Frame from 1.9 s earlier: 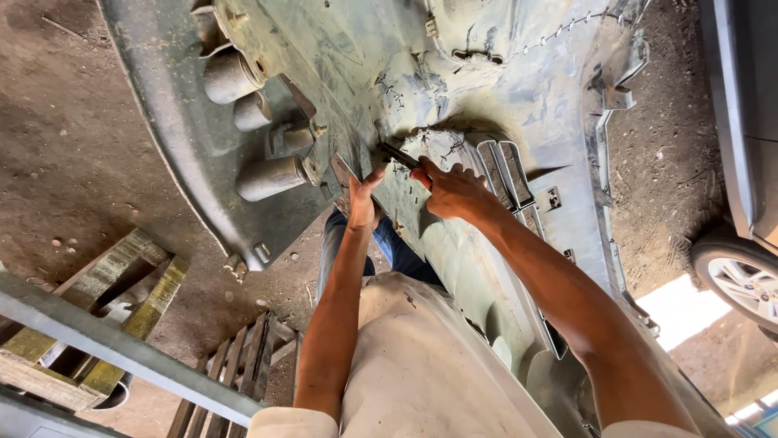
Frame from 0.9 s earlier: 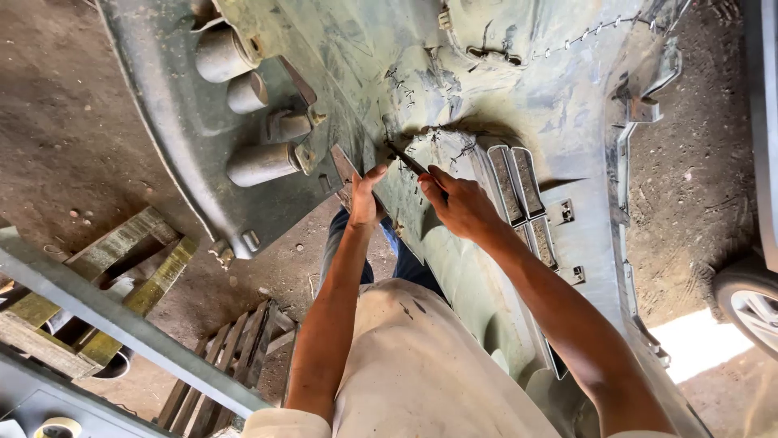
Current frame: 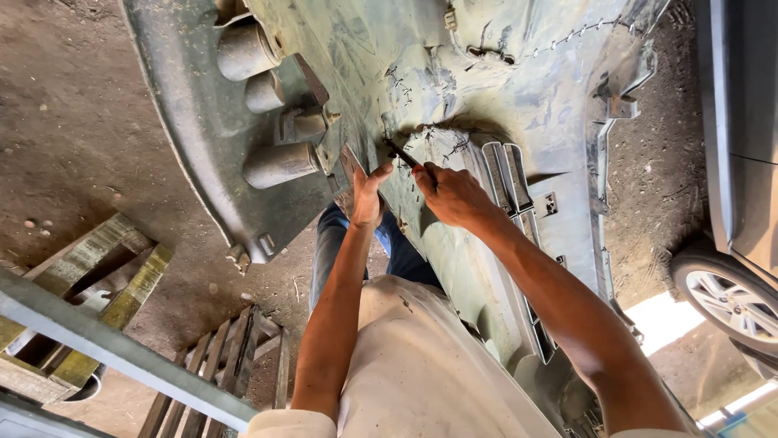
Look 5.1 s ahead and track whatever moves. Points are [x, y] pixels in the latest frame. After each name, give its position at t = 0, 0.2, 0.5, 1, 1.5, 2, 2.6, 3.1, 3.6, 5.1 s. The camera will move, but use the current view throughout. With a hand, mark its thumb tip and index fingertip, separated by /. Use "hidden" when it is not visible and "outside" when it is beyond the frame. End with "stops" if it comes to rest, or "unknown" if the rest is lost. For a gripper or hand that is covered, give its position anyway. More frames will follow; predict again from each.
red and black long-nose pliers: [421, 172] [420, 172] [419, 171] [413, 168] [412, 165] [433, 161] [435, 169] [439, 167] [440, 161] [445, 132]
gray-green plastic car bumper: [462, 148] [462, 147] [461, 147] [458, 145] [457, 145] [466, 141] [464, 142] [462, 145] [458, 144] [454, 117]
left hand: [386, 170]/[385, 154] [386, 172]/[385, 154] [387, 172]/[382, 148] [387, 170]/[385, 151] [387, 171]/[386, 156] [387, 171]/[386, 152] [371, 181]/[380, 169] [369, 187]/[376, 176] [364, 190]/[369, 181] [365, 183]/[374, 170]
right hand: [420, 181]/[425, 180] [417, 178]/[423, 182] [416, 180]/[423, 182] [411, 171]/[419, 181] [407, 160]/[427, 193] [433, 161]/[429, 177] [439, 189]/[432, 185] [441, 182]/[438, 188] [449, 179]/[438, 178] [449, 146]/[439, 118]

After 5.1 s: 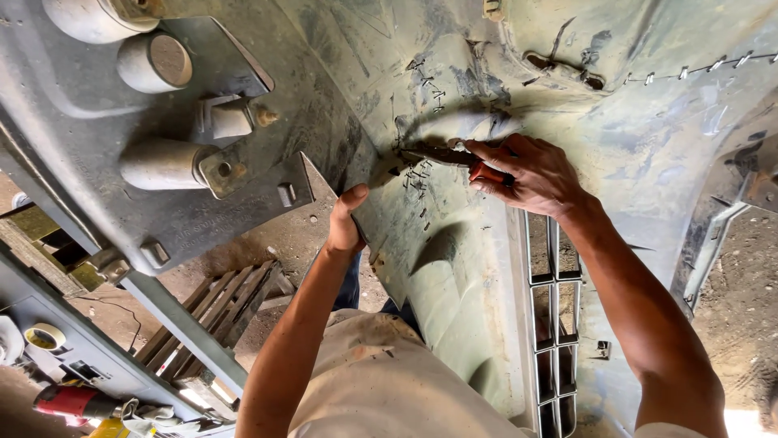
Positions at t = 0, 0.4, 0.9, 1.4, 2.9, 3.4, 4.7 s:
left hand: [358, 195]/[379, 182] [359, 195]/[380, 182] [355, 197]/[368, 192] [357, 199]/[374, 192] [356, 198]/[373, 190] [355, 203]/[373, 197] [356, 206]/[378, 201]

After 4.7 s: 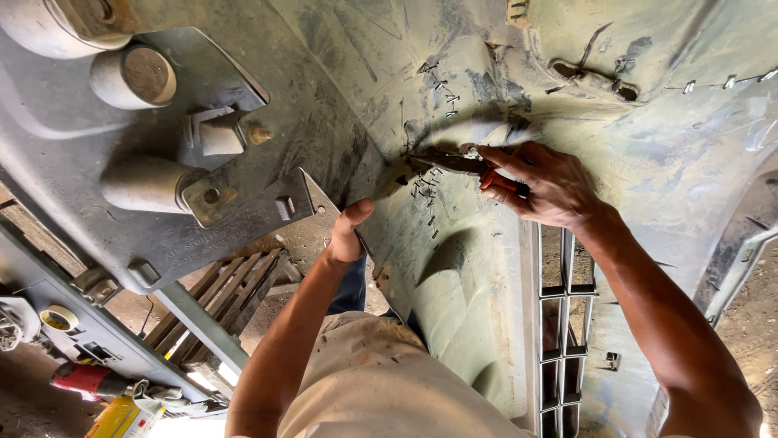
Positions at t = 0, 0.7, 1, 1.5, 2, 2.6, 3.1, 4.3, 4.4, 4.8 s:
red and black long-nose pliers: [481, 169] [482, 170] [482, 170] [479, 182] [471, 204] [466, 209] [464, 204] [467, 201] stops
gray-green plastic car bumper: [511, 151] [510, 152] [511, 153] [513, 156] [512, 171] stops
left hand: [362, 209]/[385, 204] [359, 215]/[374, 210] [359, 212]/[384, 199] [359, 206]/[381, 195] [361, 205]/[384, 193] [360, 206]/[380, 203] [359, 204]/[380, 200] [357, 220]/[367, 215] [355, 220]/[366, 215] [348, 211]/[365, 207]
right hand: [484, 191]/[482, 148] [485, 190]/[482, 149] [484, 191]/[480, 150] [477, 199]/[480, 161] [469, 224]/[479, 185] [462, 228]/[475, 190] [460, 226]/[472, 188] [462, 221]/[471, 182] stops

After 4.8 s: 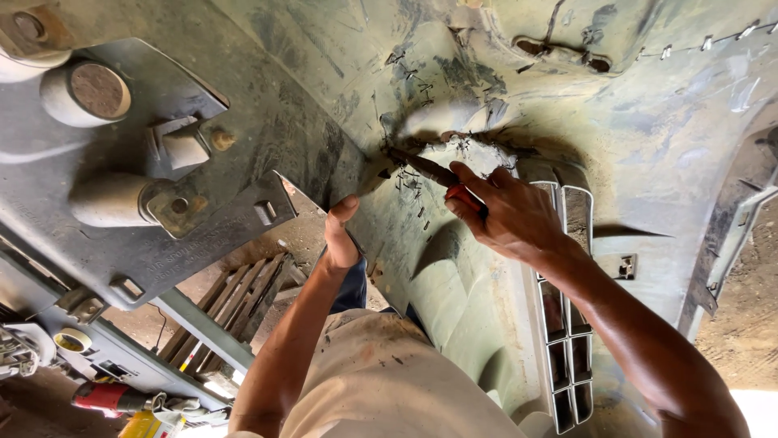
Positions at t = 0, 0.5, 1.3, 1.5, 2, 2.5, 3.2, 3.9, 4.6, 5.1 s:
red and black long-nose pliers: [453, 184] [452, 184] [448, 164] [468, 152] [441, 181] [405, 183] [318, 131] [375, 96] [384, 141] [451, 156]
gray-green plastic car bumper: [496, 156] [497, 160] [486, 154] [479, 148] [472, 158] [440, 166] [429, 161] [465, 157] [467, 161] [476, 158]
left hand: [341, 211]/[357, 205] [346, 219]/[363, 209] [360, 210]/[373, 185] [358, 208]/[366, 181] [364, 211]/[372, 183] [360, 204]/[374, 176] [349, 204]/[365, 166] [365, 197]/[365, 169] [366, 207]/[365, 172] [360, 205]/[358, 166]
right hand: [450, 204]/[454, 165] [448, 203]/[453, 165] [447, 187]/[445, 152] [472, 176]/[465, 138] [455, 205]/[439, 165] [447, 206]/[401, 177] [318, 84]/[320, 66] outside/[399, 7] [451, 113]/[437, 97] [484, 165]/[481, 134]

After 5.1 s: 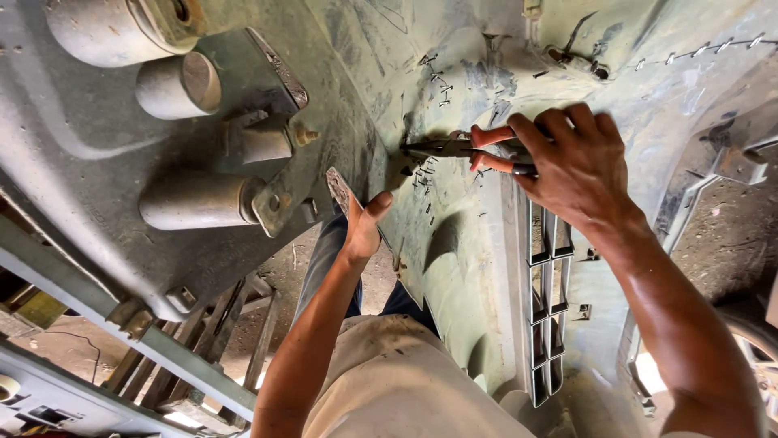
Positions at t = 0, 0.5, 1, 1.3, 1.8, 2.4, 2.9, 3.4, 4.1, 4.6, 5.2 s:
red and black long-nose pliers: [484, 148] [477, 157] [480, 154] [480, 153] [480, 151] [484, 143] [468, 139] stops
gray-green plastic car bumper: [498, 151] [499, 146] [496, 145] [497, 145] [499, 144] [499, 143] [491, 143] [485, 144] [480, 142] stops
left hand: [386, 200]/[373, 162] [383, 203]/[378, 169] [382, 206]/[372, 170] [381, 207]/[375, 173] [380, 208]/[378, 179] [387, 208]/[382, 176] [389, 207]/[376, 173] [393, 208]/[380, 172] [398, 207]/[386, 172] [398, 210]/[392, 183] [395, 212]/[394, 186]
right hand: [514, 157]/[518, 127] [479, 186]/[474, 148] [485, 175]/[484, 137] [485, 176]/[483, 137] [485, 174]/[484, 134] [488, 166]/[479, 126] [470, 166]/[463, 124] [475, 172]/[468, 129] [474, 171]/[465, 124] stops

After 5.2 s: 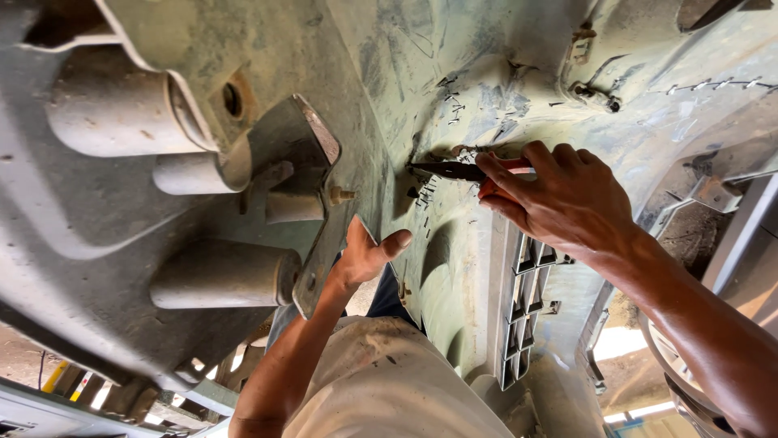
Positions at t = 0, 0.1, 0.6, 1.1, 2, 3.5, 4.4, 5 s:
red and black long-nose pliers: [485, 174] [486, 172] [482, 181] [488, 231] [459, 259] [454, 271] [457, 266] [461, 269]
gray-green plastic car bumper: [492, 170] [494, 169] [506, 176] [522, 198] [522, 210] [509, 208] [508, 201] [516, 211]
left hand: [406, 237]/[399, 203] [408, 237]/[400, 203] [399, 226]/[391, 188] [391, 212]/[386, 181] [389, 197]/[396, 176] [377, 183]/[392, 170] [378, 188]/[389, 173] [390, 201]/[400, 189]
right hand: [487, 205]/[486, 157] [482, 205]/[484, 159] [473, 205]/[489, 164] [485, 259]/[494, 233] [446, 280]/[473, 254] [449, 295]/[466, 257] [446, 294]/[447, 272] [450, 296]/[456, 257]

